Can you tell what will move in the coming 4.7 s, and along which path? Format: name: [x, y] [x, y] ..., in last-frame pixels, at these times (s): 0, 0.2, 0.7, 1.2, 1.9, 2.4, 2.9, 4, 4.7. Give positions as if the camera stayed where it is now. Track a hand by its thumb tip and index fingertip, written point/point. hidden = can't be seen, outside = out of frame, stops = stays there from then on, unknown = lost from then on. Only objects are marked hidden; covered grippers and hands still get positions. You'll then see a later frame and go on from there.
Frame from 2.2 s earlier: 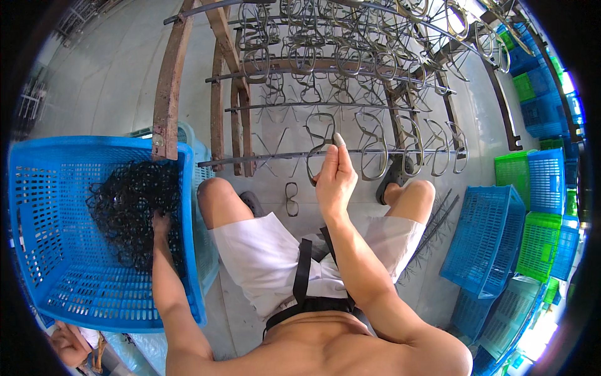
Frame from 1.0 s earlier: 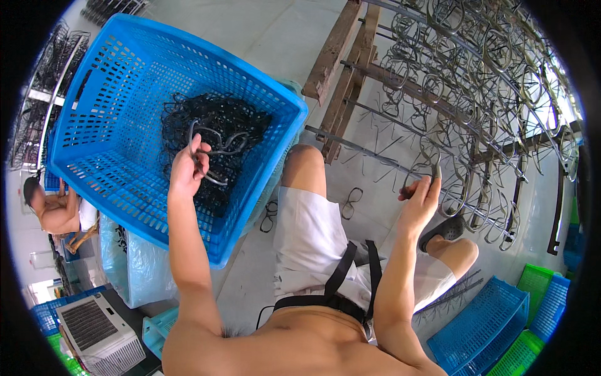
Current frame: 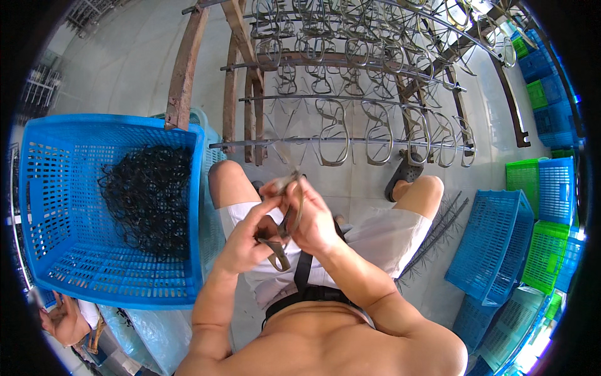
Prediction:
dark eyeglass frame: [290, 188] [297, 140] [294, 134] [295, 133] [284, 136] [285, 136] [284, 141] stops
dark eyeglass frame: [272, 244] [247, 212] [255, 148] [254, 147] [245, 161] [249, 159] [266, 165] [247, 178] [286, 228]
left hand: [277, 237]/[275, 199] [246, 189]/[251, 185] [262, 149]/[267, 147] [263, 148]/[267, 147] [261, 150]/[262, 150] [265, 150]/[265, 151] [267, 146]/[266, 148] [252, 170]/[256, 170] [271, 216]/[275, 204]
right hand: [297, 182]/[279, 181] [308, 154]/[310, 137] [302, 136]/[304, 126] [297, 137]/[303, 128] [281, 140]/[292, 125] [283, 140]/[295, 124] [328, 159]/[347, 137] [330, 170]/[335, 166] [294, 234]/[284, 215]

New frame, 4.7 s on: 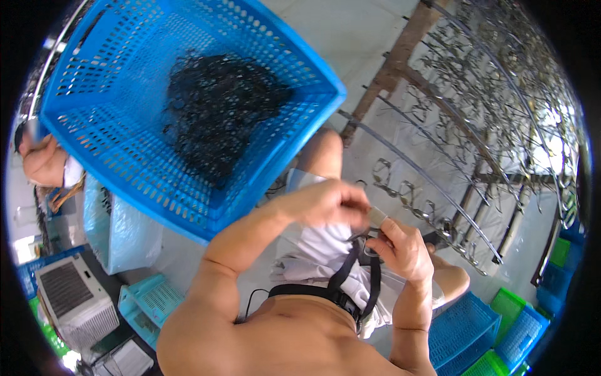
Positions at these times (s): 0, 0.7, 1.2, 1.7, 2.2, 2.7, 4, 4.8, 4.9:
dark eyeglass frame: [368, 235] [423, 227] [438, 232] [516, 282] [502, 254] [503, 256] hidden [502, 251] [502, 251]
dark eyeglass frame: hidden hidden hidden hidden hidden hidden hidden [452, 262] [481, 259]
dark eyeglass frame: hidden hidden hidden hidden hidden hidden hidden [432, 220] [446, 206]
left hand: [364, 217]/[370, 208] [406, 142]/[393, 135] [295, 157]/[287, 163] [213, 150]/[209, 146] [208, 126]/[211, 121] [232, 138]/[234, 135] [213, 123]/[216, 112] [409, 218]/[414, 230] [421, 220]/[433, 225]
right hand: [371, 244]/[374, 222] [437, 237]/[429, 238] [453, 247]/[448, 235] [508, 289]/[506, 286] [499, 262]/[498, 259] [500, 260]/[500, 257] [498, 256]/[500, 256] [446, 255]/[454, 244] [479, 258]/[482, 248]

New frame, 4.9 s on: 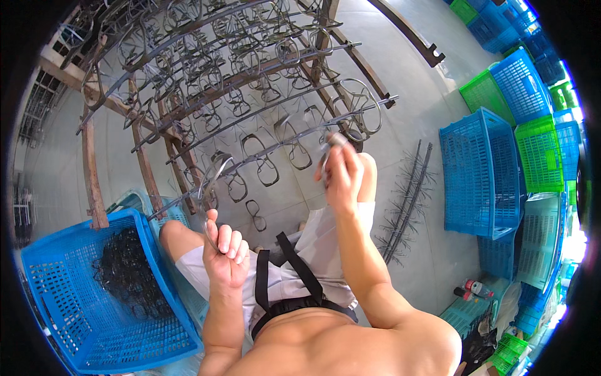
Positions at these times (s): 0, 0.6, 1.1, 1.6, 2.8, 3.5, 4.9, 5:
dark eyeglass frame: [324, 155] [326, 118] [325, 119] [317, 118] [325, 116] stops
dark eyeglass frame: [214, 193] [254, 217] [253, 216] [264, 217] [261, 237] [286, 130] [279, 133] [279, 133]
dark eyeglass frame: hidden hidden hidden hidden hidden hidden [200, 301] [203, 288]
left hand: [206, 228]/[220, 217] [247, 233]/[250, 228] [248, 232]/[250, 228] [244, 228]/[247, 225] [233, 231]/[242, 229] [157, 273]/[151, 278] [196, 270]/[202, 267] [187, 262]/[192, 247]
right hand: [334, 150]/[327, 139] [346, 116]/[342, 117] [344, 116]/[342, 118] [332, 124]/[329, 114] [278, 217]/[275, 200] [299, 127]/[293, 121] [224, 254]/[214, 238] [242, 251]/[234, 238]

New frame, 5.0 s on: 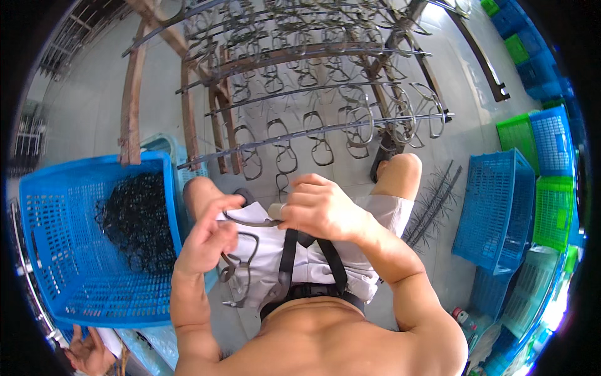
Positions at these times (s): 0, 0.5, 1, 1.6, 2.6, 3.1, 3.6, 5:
dark eyeglass frame: [258, 214] [319, 118] [315, 121] [309, 119] stops
dark eyeglass frame: [239, 256] [234, 182] [244, 196] [255, 210] [257, 206] [276, 191] [271, 130] [262, 133]
dark eyeglass frame: [240, 287] [250, 230] [247, 226] [244, 222] [241, 216] [211, 192] [207, 211] [227, 209]
left hand: [230, 223]/[236, 207] [204, 190]/[213, 178] [231, 217]/[231, 212] [231, 218]/[236, 209] [238, 213]/[242, 205] [200, 201]/[203, 183] [196, 222]/[196, 203] [202, 212]/[210, 205]
right hand: [291, 224]/[288, 208] [328, 122]/[331, 114] [331, 117]/[322, 117] [323, 122]/[319, 112] [321, 135]/[324, 121] [278, 185]/[272, 179] [286, 139]/[285, 129] [269, 136]/[275, 122]

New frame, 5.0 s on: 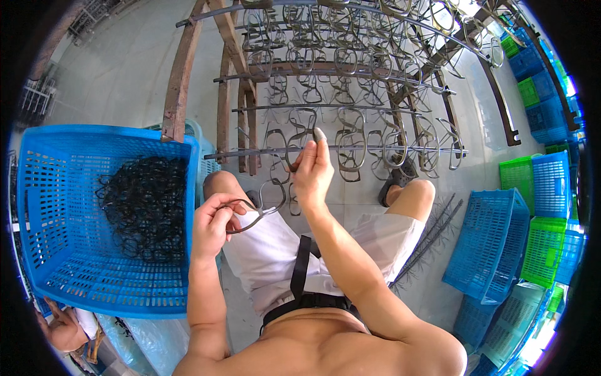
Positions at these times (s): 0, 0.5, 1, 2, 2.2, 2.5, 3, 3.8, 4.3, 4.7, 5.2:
metal rod with wire prongs: [338, 148] [338, 148] [338, 148] [338, 148] [338, 148] [338, 148] [343, 150] [371, 32] outside hidden hidden
dark eyeglass frame: [450, 144] [450, 144] [450, 144] [450, 144] [450, 144] [450, 144] [452, 145] [538, 136] [529, 96] hidden hidden
dark eyeglass frame: [255, 209] [280, 178] [268, 143] [250, 143] [247, 143] [249, 144] [245, 149] hidden hidden hidden hidden
left hand: [228, 208]/[238, 202] [219, 186]/[227, 182] [236, 161]/[232, 154] [232, 150]/[238, 153] [231, 150]/[237, 155] [233, 151]/[239, 154] [231, 152]/[228, 149] unknown
right hand: [308, 144]/[313, 131] [280, 193]/[278, 177] [274, 156]/[282, 142] [249, 152]/[259, 135] [251, 152]/[259, 135] [253, 152]/[263, 134] [413, 218]/[407, 211] [532, 169]/[540, 158] unknown

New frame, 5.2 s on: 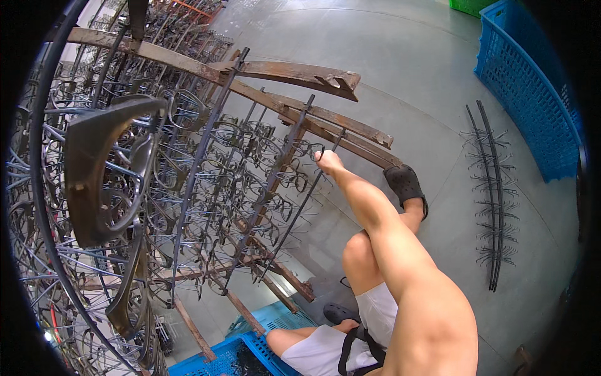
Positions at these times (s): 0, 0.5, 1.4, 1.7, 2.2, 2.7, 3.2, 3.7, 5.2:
metal rod with wire prongs: [302, 207] [323, 204] [340, 216] [331, 232] [317, 237] [323, 235] stops
dark eyeglass frame: hidden hidden hidden hidden hidden hidden hidden outside [350, 172]
dark eyeglass frame: hidden hidden hidden hidden hidden hidden hidden outside [271, 370]
left hand: [219, 369]/[212, 369] [261, 273]/[269, 279] [271, 296]/[277, 296] [277, 307]/[285, 307] [259, 316]/[273, 315] [277, 349]/[275, 350] [282, 336]/[277, 331] [254, 375]/[254, 375] outside/[255, 375]
right hand: [316, 153]/[322, 162] [349, 173]/[346, 182] [365, 187]/[367, 203] [379, 130]/[382, 141] [381, 110]/[382, 121] [370, 228]/[372, 222] [336, 307]/[339, 307] [289, 366]/[296, 362] [364, 154]/[360, 156]

